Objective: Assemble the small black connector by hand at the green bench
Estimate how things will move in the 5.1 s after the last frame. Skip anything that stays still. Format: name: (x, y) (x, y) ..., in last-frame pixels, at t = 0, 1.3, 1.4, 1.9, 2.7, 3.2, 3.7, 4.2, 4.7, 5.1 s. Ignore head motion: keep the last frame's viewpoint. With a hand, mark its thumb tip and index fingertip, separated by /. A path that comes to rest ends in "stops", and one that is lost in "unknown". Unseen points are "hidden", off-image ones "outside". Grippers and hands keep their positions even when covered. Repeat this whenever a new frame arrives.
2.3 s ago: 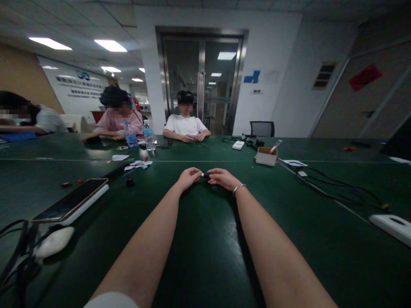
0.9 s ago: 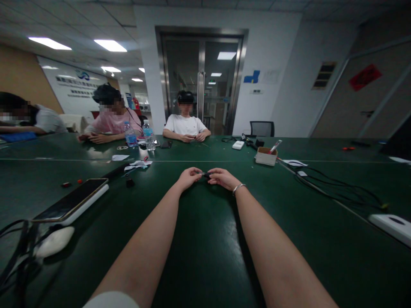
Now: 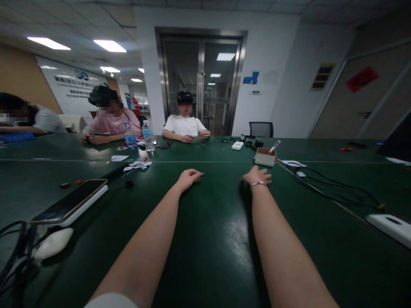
small black connector: (129, 184) hidden hidden (199, 172) (198, 173) (201, 174) (203, 176) stops
left hand: (202, 174)/(201, 174) (154, 176)/(153, 172) (171, 177)/(173, 171) (201, 175)/(203, 172) (204, 177)/(201, 174) (203, 172)/(201, 169) (202, 174)/(200, 173) (202, 173)/(200, 177) (203, 175)/(201, 177) (203, 178)/(201, 174)

